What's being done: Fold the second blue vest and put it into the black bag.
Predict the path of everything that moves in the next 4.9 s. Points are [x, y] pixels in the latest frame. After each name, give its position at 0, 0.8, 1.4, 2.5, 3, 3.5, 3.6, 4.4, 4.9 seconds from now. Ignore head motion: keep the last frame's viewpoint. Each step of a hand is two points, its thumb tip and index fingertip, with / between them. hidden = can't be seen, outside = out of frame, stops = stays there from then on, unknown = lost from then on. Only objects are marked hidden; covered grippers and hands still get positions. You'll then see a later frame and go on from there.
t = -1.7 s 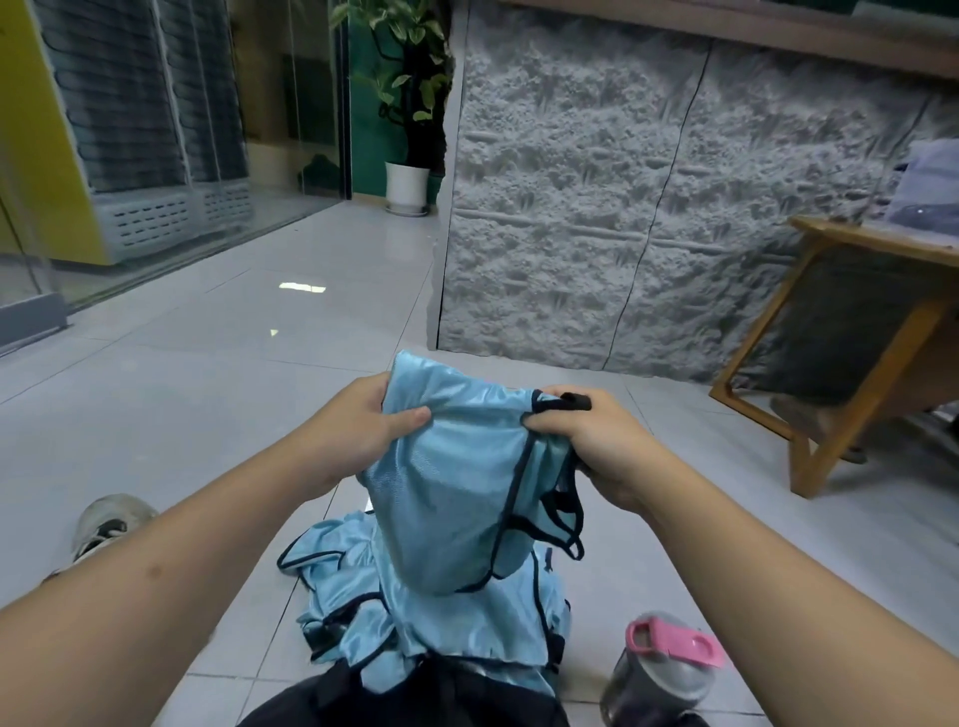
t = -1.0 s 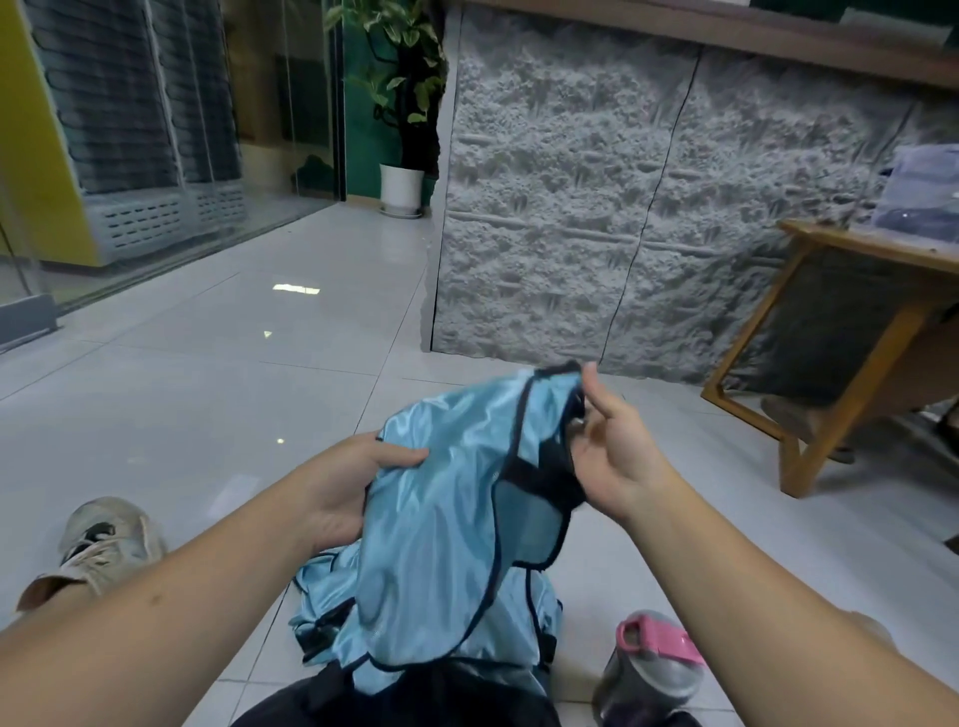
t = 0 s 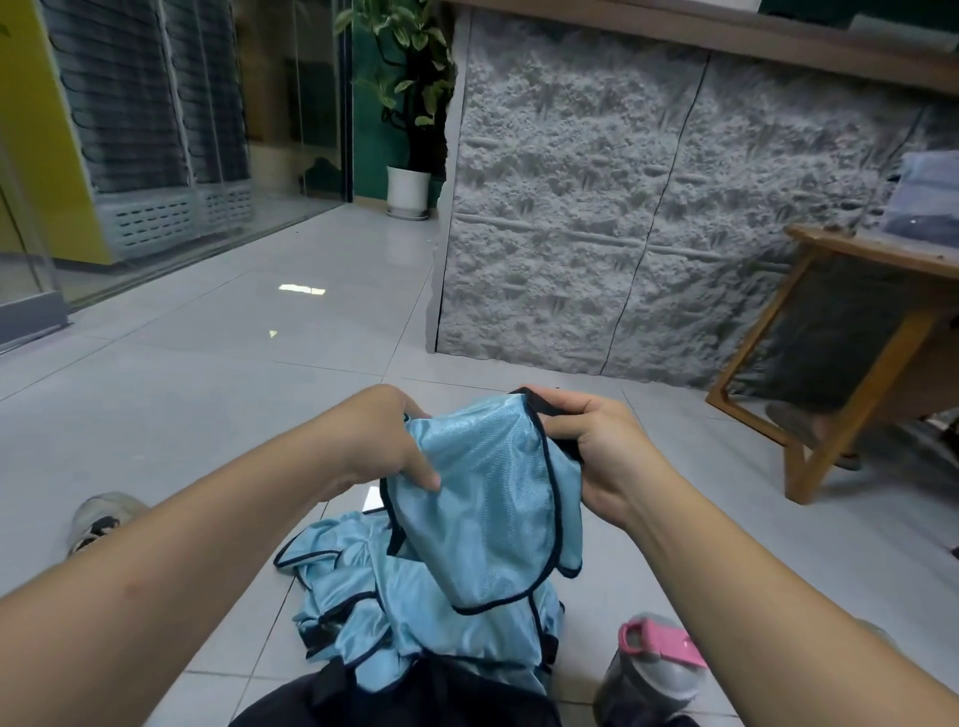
light blue vest with black trim: [482, 495] [459, 484] [444, 515] outside outside outside outside outside outside
left hand: [437, 493]/[439, 451] [429, 415]/[453, 413] [409, 459]/[425, 456] [379, 690]/[386, 679] outside outside/[396, 658] outside/[396, 646] outside outside
right hand: [531, 435]/[511, 402] [564, 401]/[516, 444] [495, 462]/[477, 475] outside outside outside outside outside/[459, 708] [424, 673]/[420, 684]

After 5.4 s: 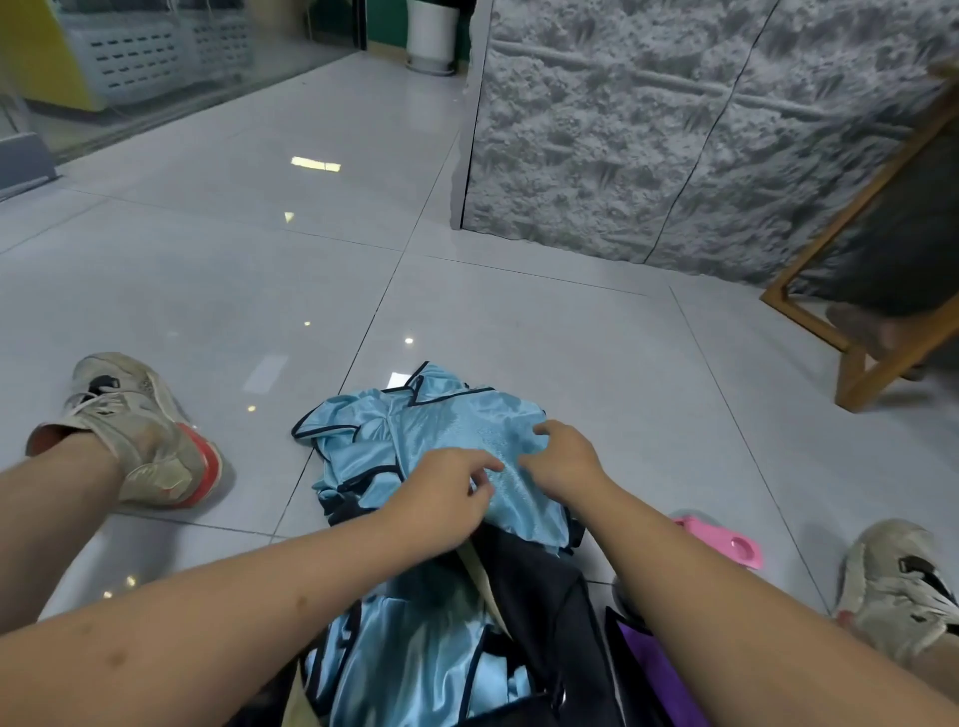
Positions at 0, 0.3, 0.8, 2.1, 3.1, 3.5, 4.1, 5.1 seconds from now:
light blue vest with black trim: [477, 432] [495, 450] [464, 467] [436, 456] [444, 390] [465, 345] [465, 302] [495, 333]
left hand: [490, 480]/[503, 464] [479, 449]/[473, 437] [421, 456]/[441, 422] [422, 380]/[401, 395] [428, 212]/[448, 229] [461, 119]/[497, 160] outside outside/[539, 5]
right hand: [527, 457]/[537, 429] [515, 471]/[529, 467] [451, 493]/[457, 504] [479, 573]/[482, 535] [474, 447]/[476, 448] [413, 519]/[446, 515] [516, 354]/[550, 324] [502, 265]/[485, 282]

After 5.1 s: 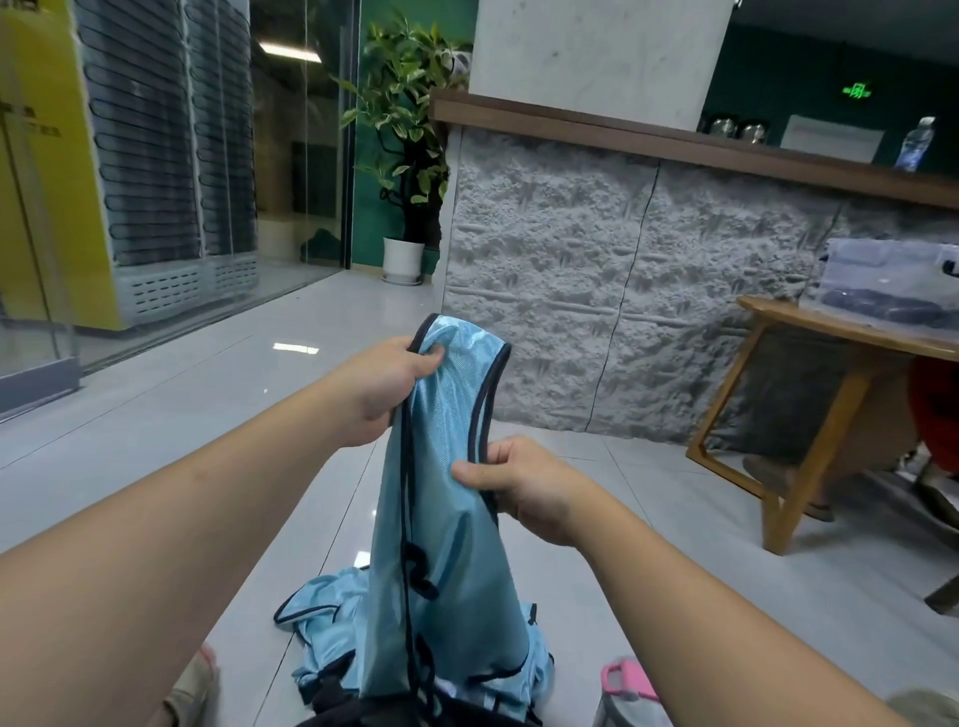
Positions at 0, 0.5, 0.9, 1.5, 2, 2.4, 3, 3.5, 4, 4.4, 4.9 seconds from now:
light blue vest with black trim: [447, 517] [419, 509] [434, 531] [447, 525] [466, 544] [491, 508] [493, 536] [501, 534] [485, 521] [458, 508] [453, 493]
left hand: [445, 348]/[460, 360] [417, 325]/[435, 332] [411, 327]/[431, 333] [431, 374]/[452, 378] [458, 428]/[462, 415] [450, 322]/[460, 320] [515, 386]/[522, 371] [525, 382]/[540, 378] [495, 358]/[502, 348] [483, 348]/[491, 342] [444, 326]/[450, 316]
right hand: [449, 478]/[441, 484] [444, 639]/[449, 608] [501, 618]/[516, 596] [539, 477]/[530, 463] [556, 421]/[558, 396] [625, 360]/[630, 317] [536, 389]/[538, 348] [509, 399]/[524, 352] [534, 410]/[530, 395] [501, 496]/[473, 497] [505, 501]/[511, 502]

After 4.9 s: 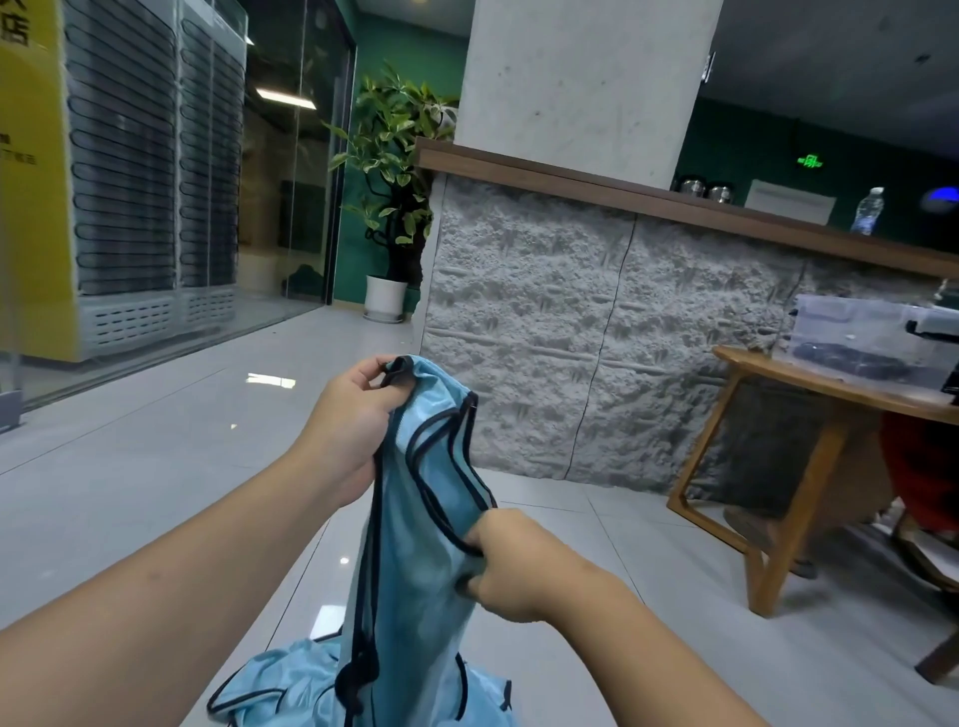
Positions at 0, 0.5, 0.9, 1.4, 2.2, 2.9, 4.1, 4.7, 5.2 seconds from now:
light blue vest with black trim: [417, 570] [414, 550] [447, 523] [488, 571] [467, 558] [480, 530] [483, 536] [499, 547] [500, 601]
left hand: [414, 379]/[421, 369] [362, 357]/[370, 350] [393, 307]/[403, 310] [415, 399]/[480, 469] [445, 444]/[485, 453] [407, 424]/[418, 441] [443, 421]/[439, 426] [452, 497]/[464, 439] [489, 511]/[461, 491]
right hand: [475, 577]/[483, 579] [476, 507]/[518, 524] [499, 469]/[508, 446] [532, 446]/[535, 439] [562, 412]/[525, 426] [510, 484]/[496, 481] [543, 440]/[540, 435] [527, 479]/[523, 414] [520, 493]/[517, 458]

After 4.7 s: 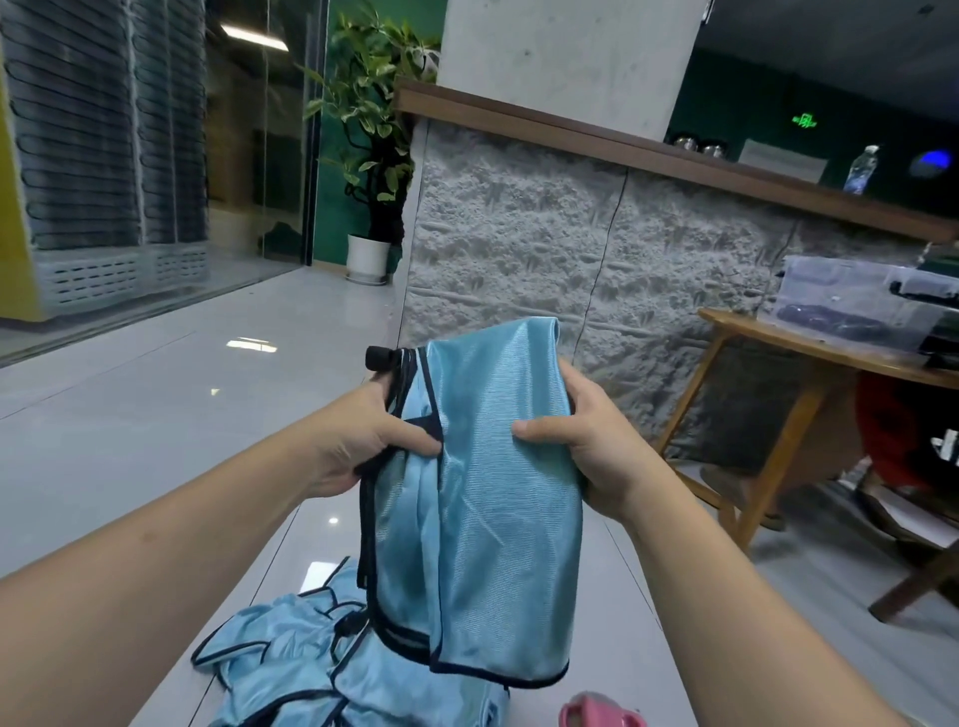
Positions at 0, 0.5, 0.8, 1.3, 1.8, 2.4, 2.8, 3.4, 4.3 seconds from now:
light blue vest with black trim: [479, 502] [480, 555] [476, 525] [443, 509] [436, 530] [420, 575] [379, 706] outside outside
left hand: [431, 452]/[445, 394] [469, 466]/[441, 448] [401, 466]/[429, 410] [427, 453]/[422, 430] [390, 509]/[392, 476] [363, 524]/[368, 531] [327, 647]/[337, 637] outside outside
right hand: [509, 433]/[506, 367] [502, 448]/[499, 414] [514, 448]/[509, 417] [498, 450]/[498, 427] [516, 501]/[519, 506] [482, 519]/[476, 519] [448, 688]/[443, 664] outside outside

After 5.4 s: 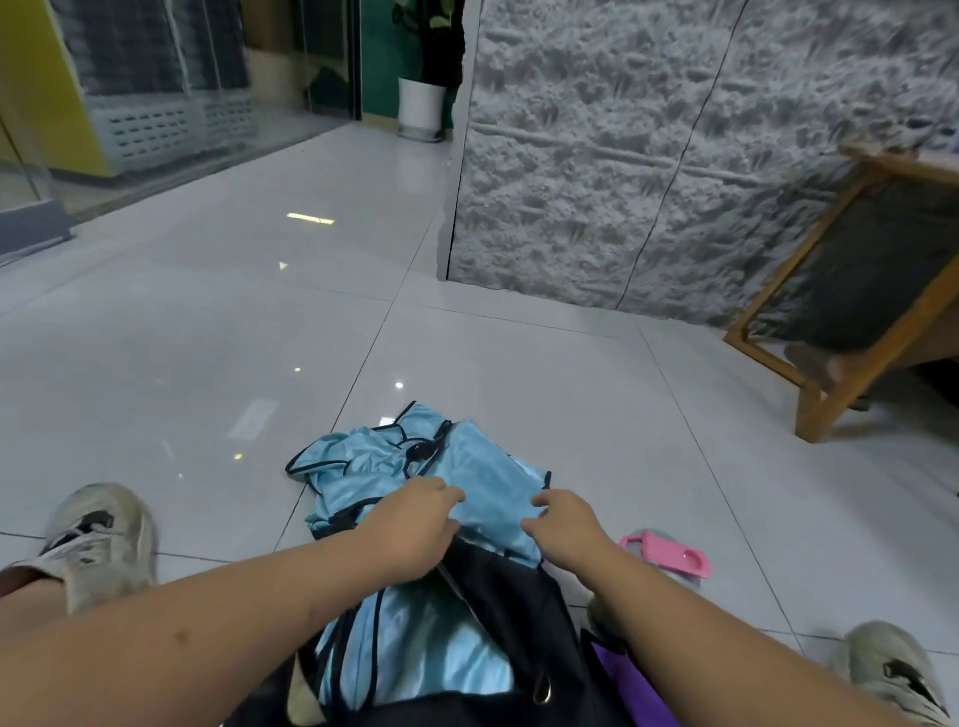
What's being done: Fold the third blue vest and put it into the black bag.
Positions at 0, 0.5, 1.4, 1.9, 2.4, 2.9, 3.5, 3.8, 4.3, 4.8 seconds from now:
light blue vest with black trim: [487, 483] [491, 452] [448, 485] [475, 460] [476, 433] [471, 435] [475, 424] [459, 437] [452, 433] [466, 437]
left hand: [456, 513]/[462, 491] [455, 505]/[460, 474] [431, 542]/[444, 533] [457, 454]/[436, 446] [459, 424]/[462, 412] [454, 442]/[452, 413] [434, 450]/[444, 440] [409, 426]/[416, 426] [373, 420]/[379, 432] [508, 445]/[501, 422]
right hand: [531, 525]/[534, 508] [520, 486]/[521, 483] [472, 456]/[457, 486] [502, 435]/[489, 430] [525, 418]/[517, 401] [541, 401]/[530, 400] [575, 381]/[549, 385] [578, 382]/[540, 395] [603, 370]/[567, 380] [468, 468]/[462, 470]

